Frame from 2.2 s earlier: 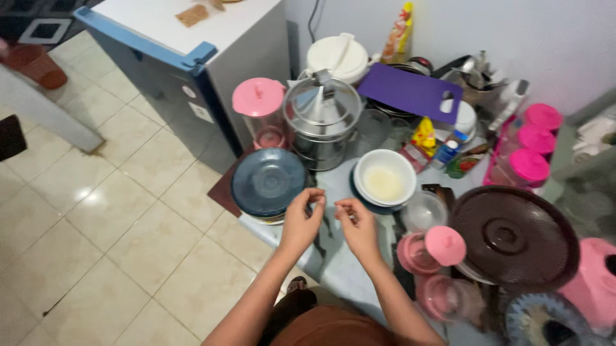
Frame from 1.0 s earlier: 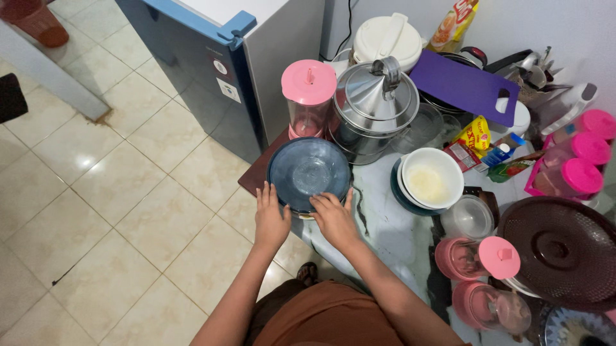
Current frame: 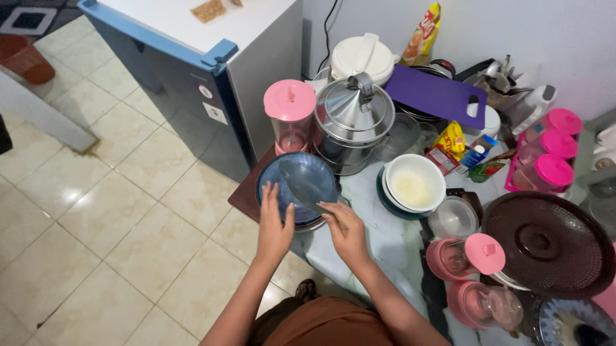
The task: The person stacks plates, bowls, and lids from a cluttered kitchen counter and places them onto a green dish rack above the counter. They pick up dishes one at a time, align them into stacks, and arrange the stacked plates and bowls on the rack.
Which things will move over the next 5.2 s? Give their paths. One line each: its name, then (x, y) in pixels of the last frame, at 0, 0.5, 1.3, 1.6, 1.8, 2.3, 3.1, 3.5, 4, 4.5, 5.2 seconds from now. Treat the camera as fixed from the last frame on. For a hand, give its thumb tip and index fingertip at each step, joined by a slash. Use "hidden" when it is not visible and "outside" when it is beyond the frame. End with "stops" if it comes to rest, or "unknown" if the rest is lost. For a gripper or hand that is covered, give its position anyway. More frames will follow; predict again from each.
textured clear glass plate: (306, 186) (356, 201) outside outside outside outside outside outside outside outside outside
left hand: (291, 205)/(275, 184) (325, 194)/(339, 163) outside/(612, 210) outside outside outside outside outside outside outside outside
right hand: (326, 214)/(322, 205) (379, 239)/(381, 226) (581, 324)/(591, 319) outside outside outside outside outside outside outside outside

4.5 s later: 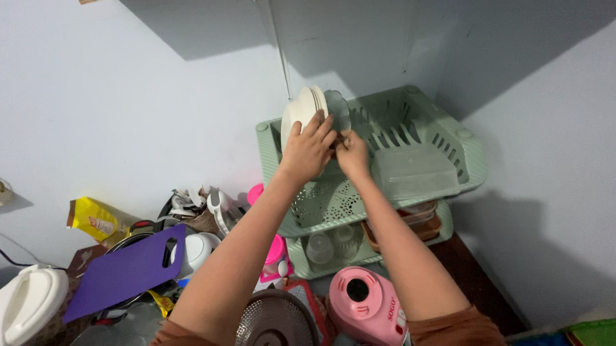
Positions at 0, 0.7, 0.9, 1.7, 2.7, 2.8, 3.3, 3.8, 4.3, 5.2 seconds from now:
left hand: (330, 151)/(332, 130) (331, 149)/(333, 128) (330, 149)/(332, 128) (329, 153)/(331, 130) (318, 209)/(307, 171) (314, 229)/(301, 198) outside/(237, 338) outside outside outside
right hand: (333, 131)/(331, 127) (330, 127)/(324, 126) (336, 120)/(332, 120) (337, 128)/(331, 128) (344, 131)/(342, 132) (353, 140)/(348, 136) (316, 284)/(317, 285) outside outside outside

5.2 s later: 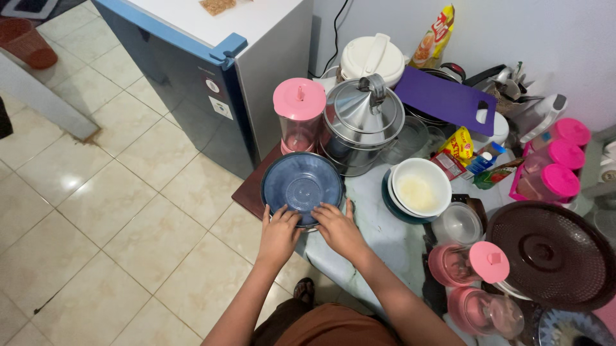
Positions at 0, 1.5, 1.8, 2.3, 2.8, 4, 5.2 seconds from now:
clear glass plate with ringed base: (302, 188) (325, 184) (395, 190) (615, 238) outside outside outside
left hand: (301, 229)/(300, 216) (321, 213)/(279, 182) (405, 238)/(376, 182) (570, 300)/(598, 224) outside outside outside
right hand: (319, 228)/(313, 214) (352, 217)/(345, 209) (417, 232)/(410, 220) outside outside outside outside

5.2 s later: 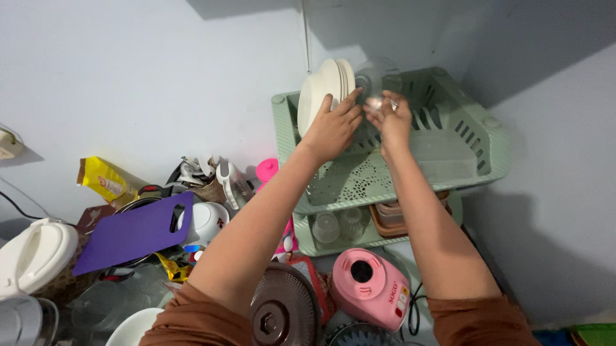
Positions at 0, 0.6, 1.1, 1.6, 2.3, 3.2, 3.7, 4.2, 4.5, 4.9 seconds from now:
clear glass plate with ringed base: (377, 88) (384, 92) (368, 88) (361, 86) stops
left hand: (352, 135)/(359, 113) (350, 136)/(355, 116) (350, 135)/(356, 117) (350, 137)/(359, 113) (348, 151)/(360, 122) outside/(186, 334) outside outside outside outside
right hand: (385, 92)/(383, 85) (399, 92)/(396, 86) (365, 98)/(363, 90) (361, 97)/(354, 100) (363, 104)/(363, 95) (285, 298)/(286, 283) outside outside outside outside

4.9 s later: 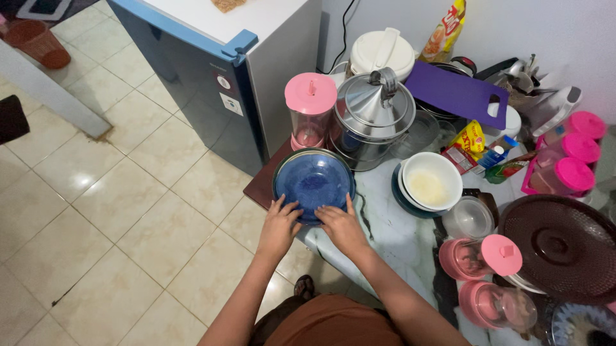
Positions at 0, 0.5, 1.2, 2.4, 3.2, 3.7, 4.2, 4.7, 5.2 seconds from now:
blue glass plate: (314, 187) (315, 191) (415, 191) outside outside outside outside outside outside
left hand: (300, 225)/(301, 211) (302, 224)/(302, 215) (380, 193)/(351, 164) outside outside outside outside outside outside
right hand: (323, 226)/(316, 213) (330, 222)/(318, 214) (429, 227)/(428, 219) outside outside outside outside outside outside

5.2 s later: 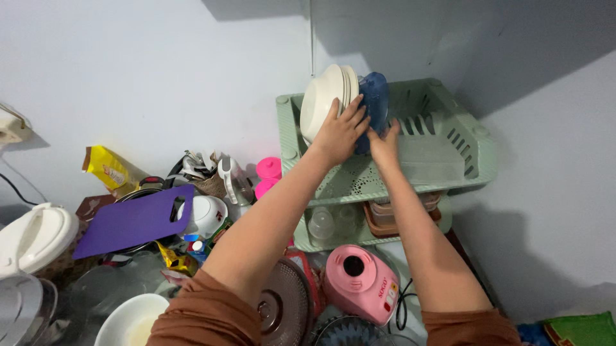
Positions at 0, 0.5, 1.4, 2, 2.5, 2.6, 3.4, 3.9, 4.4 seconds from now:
blue glass plate: (373, 109) (360, 121) stops
beige ceramic plate with green rim: outside outside outside outside outside outside outside (327, 293) (423, 151)
left hand: (356, 145)/(370, 114) (342, 218)/(341, 196) outside outside outside outside outside/(83, 342) (272, 267)/(277, 261) (351, 188)/(330, 159)
right hand: (366, 118)/(394, 105) (354, 199)/(361, 185) outside outside outside outside outside outside/(362, 328) (457, 179)/(470, 152)

